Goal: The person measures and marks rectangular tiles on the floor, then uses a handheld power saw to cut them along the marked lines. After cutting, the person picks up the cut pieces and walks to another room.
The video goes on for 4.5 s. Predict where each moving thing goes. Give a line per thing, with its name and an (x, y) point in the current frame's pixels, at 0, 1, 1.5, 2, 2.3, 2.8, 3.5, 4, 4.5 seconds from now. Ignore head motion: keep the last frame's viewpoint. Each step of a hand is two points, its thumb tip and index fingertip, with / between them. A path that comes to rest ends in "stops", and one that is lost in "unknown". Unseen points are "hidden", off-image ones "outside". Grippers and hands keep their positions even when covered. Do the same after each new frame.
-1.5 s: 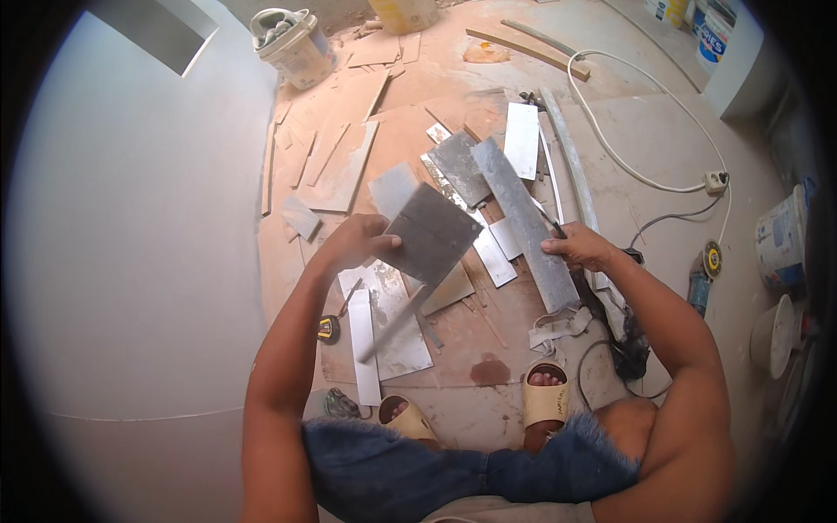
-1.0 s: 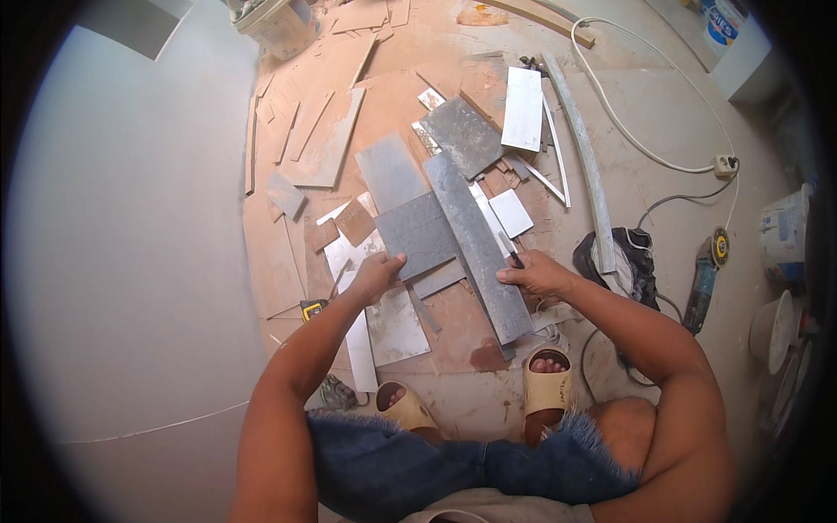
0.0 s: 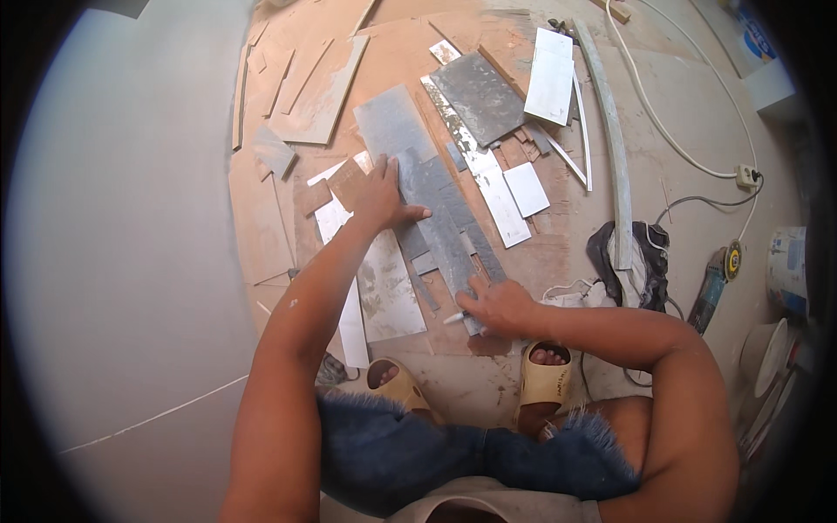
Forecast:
dark grey L-shaped tile: (437, 209) (414, 224) stops
black and white marker: (458, 316) (474, 315) (471, 306) (457, 174) (445, 175) (445, 178) (461, 198) (531, 220) (550, 233)
left hand: (424, 216)/(387, 158) (422, 211)/(385, 156) (423, 211)/(387, 156) (426, 212)/(389, 156) (427, 212)/(389, 156) (427, 211)/(390, 156) (427, 212)/(389, 155) (409, 207)/(378, 171) (417, 269)/(403, 263)
right hand: (478, 325)/(466, 297) (493, 311)/(475, 286) (490, 306)/(482, 284) (448, 176)/(447, 164) (438, 178)/(438, 166) (437, 179)/(437, 168) (453, 200)/(456, 191) (524, 220)/(536, 213) (454, 280)/(462, 222)

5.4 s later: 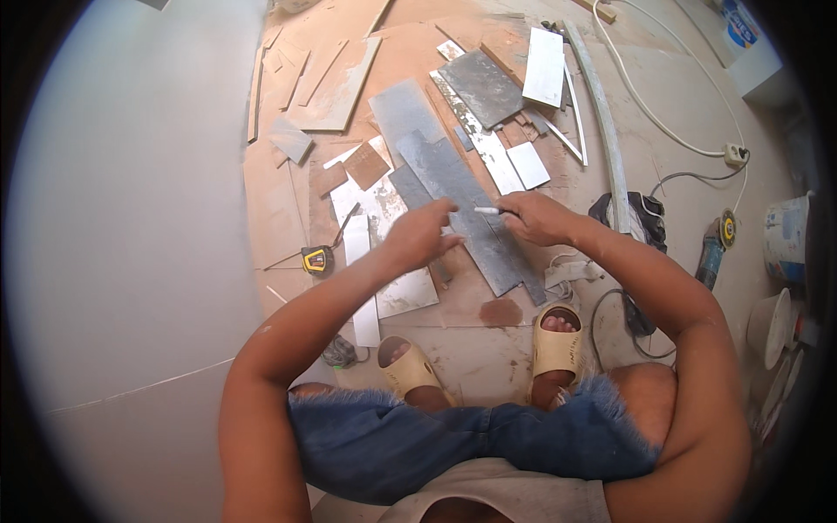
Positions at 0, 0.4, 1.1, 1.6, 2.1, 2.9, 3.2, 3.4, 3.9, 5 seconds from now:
long grey tile strip: (460, 211) (460, 211) (460, 211) (460, 211) (460, 211) (450, 217) (363, 255) (352, 266) (355, 265) (355, 253)
black and white marker: (493, 211) (498, 232) (487, 198) (488, 239) (505, 198) (537, 192) (514, 202) (475, 232) hidden hidden
left hand: (460, 238)/(451, 212) (464, 247)/(454, 242) (463, 242)/(456, 240) (456, 274)/(443, 270) (468, 224)/(459, 221) (451, 240)/(447, 248) (359, 281)/(356, 286) (344, 296)/(339, 299) (347, 288)/(330, 293) (408, 244)/(399, 223)
right hand: (506, 218)/(501, 214) (504, 235)/(501, 229) (494, 183)/(497, 189) (489, 223)/(499, 233) (510, 183)/(526, 205) (544, 181)/(550, 189) (523, 188)/(532, 201) (483, 219)/(496, 231) (510, 250)/(528, 231) (696, 278)/(710, 287)

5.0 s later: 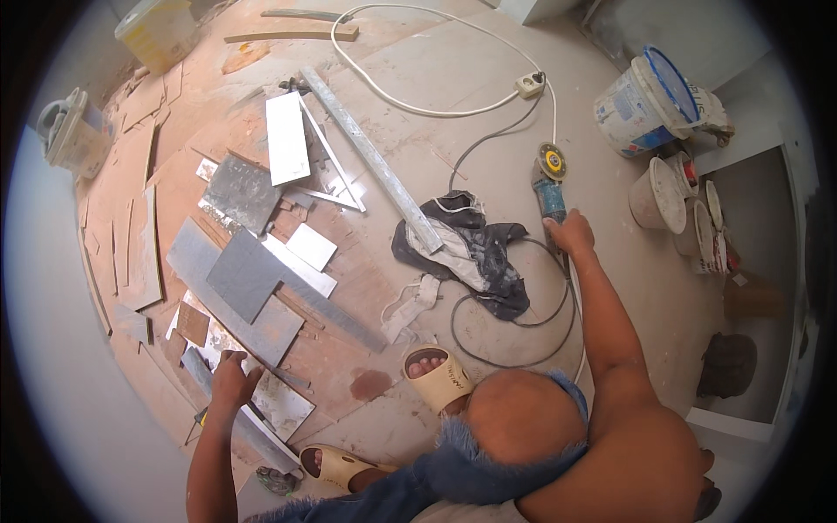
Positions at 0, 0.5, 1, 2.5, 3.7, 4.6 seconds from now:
dark grey L-shaped tile: (246, 275) (246, 275) (246, 275) (228, 281) (221, 303) (221, 303)
teal angle grinder: (551, 196) (549, 185) (295, 223) (240, 271) (213, 277) (213, 276)
left hand: (258, 371)/(242, 356) (273, 366)/(258, 355) (358, 336)/(330, 320) (258, 326)/(212, 271) (262, 333)/(210, 286) unknown
right hand: (539, 225)/(561, 221) (537, 205)/(552, 202) (333, 251)/(334, 228) (275, 300)/(291, 266) (242, 309)/(256, 278) (243, 308)/(257, 277)

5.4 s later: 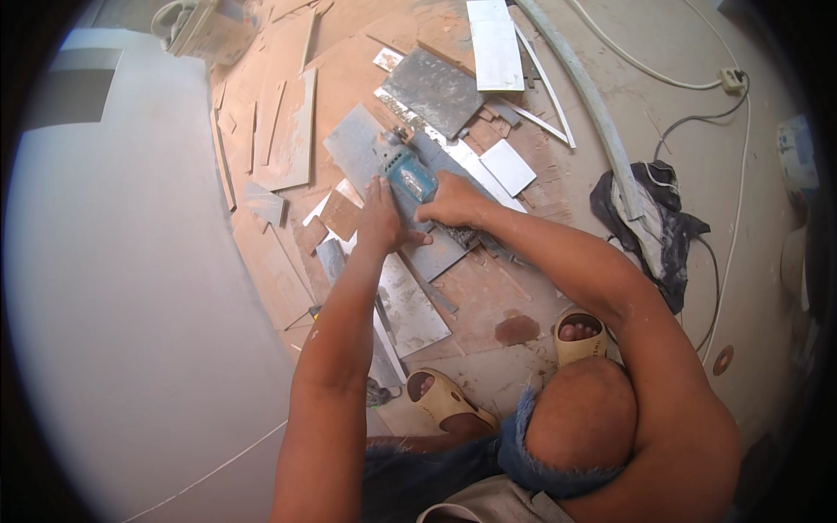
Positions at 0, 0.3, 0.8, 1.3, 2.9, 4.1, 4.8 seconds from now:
dark grey L-shaped tile: (411, 207) (411, 207) (411, 207) (411, 207) (411, 207) (411, 207) (426, 221)
teal angle grinder: (411, 175) (413, 177) (420, 184) (430, 194) (418, 183) (430, 193) (507, 148)
right hand: (422, 217)/(441, 186) (423, 222)/(444, 187) (431, 227)/(449, 194) (439, 237)/(456, 202) (428, 222)/(444, 195) (438, 238)/(456, 200) (502, 189)/(507, 156)

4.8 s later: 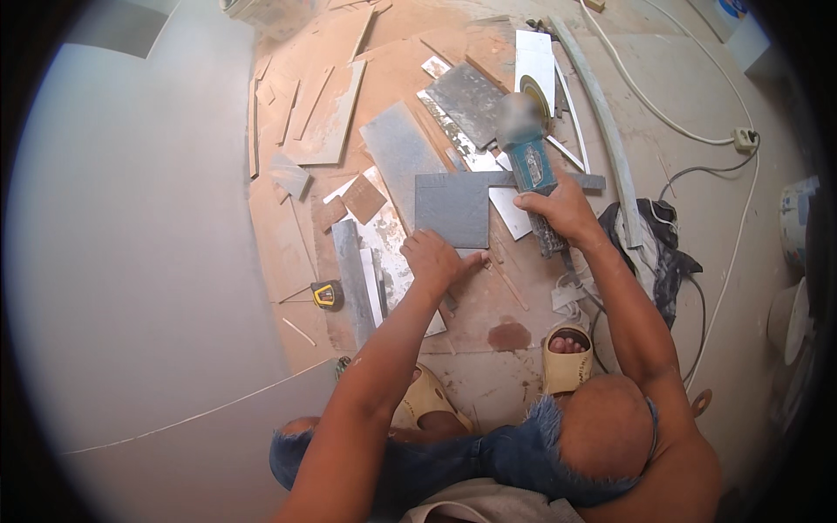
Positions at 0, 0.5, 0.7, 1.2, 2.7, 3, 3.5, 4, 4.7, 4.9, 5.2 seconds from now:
dark grey L-shaped tile: (452, 209) (476, 213) (475, 213) (466, 186) (489, 175) stops
teal angle grinder: (531, 163) (538, 170) (548, 170) (546, 159) (439, 188) (440, 188) (441, 189) (445, 194) (447, 200) (450, 203) (452, 208)
left hand: (473, 258)/(425, 236) (468, 257)/(438, 197) (462, 258)/(440, 182) (471, 230)/(424, 174) (439, 231)/(436, 195) (439, 233)/(435, 195) (437, 232)/(431, 195) (438, 232)/(429, 196) stops
right hand: (521, 198)/(529, 171) (529, 210)/(535, 186) (537, 211)/(543, 187) (537, 198)/(543, 179) (439, 225)/(460, 205) (444, 227)/(462, 206) (443, 228)/(464, 206) (446, 233)/(467, 210) (446, 240)/(468, 216) (448, 242)/(470, 218) (450, 246)/(473, 221)

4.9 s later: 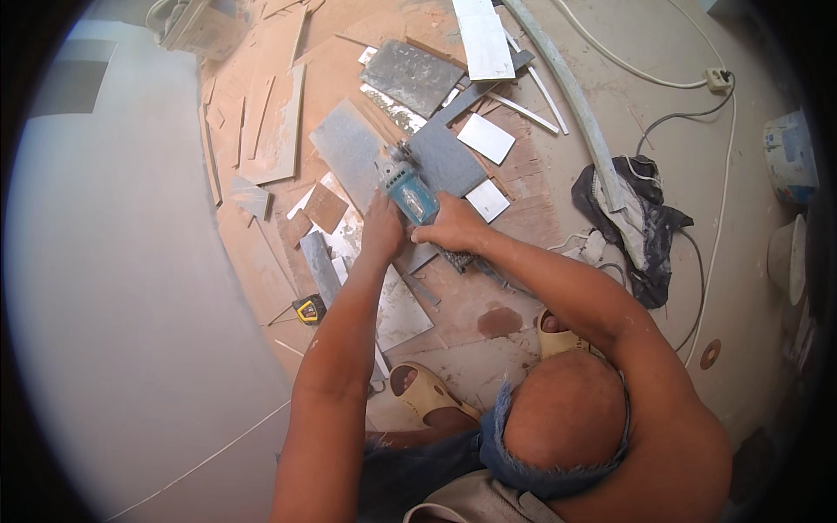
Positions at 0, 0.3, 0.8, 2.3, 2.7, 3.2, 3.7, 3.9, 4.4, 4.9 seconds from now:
teal angle grinder: (412, 196) (414, 201) (420, 207) (441, 230) (446, 237) (452, 244) (457, 250) (448, 241) (426, 214) (413, 199)
right hand: (416, 238)/(436, 207) (419, 242)/(440, 210) (426, 248)/(442, 213) (448, 270)/(461, 242) (453, 276)/(465, 248) (461, 285)/(474, 255) (466, 290)/(480, 259) (457, 282)/(471, 251) (433, 253)/(443, 224) (418, 240)/(438, 213)

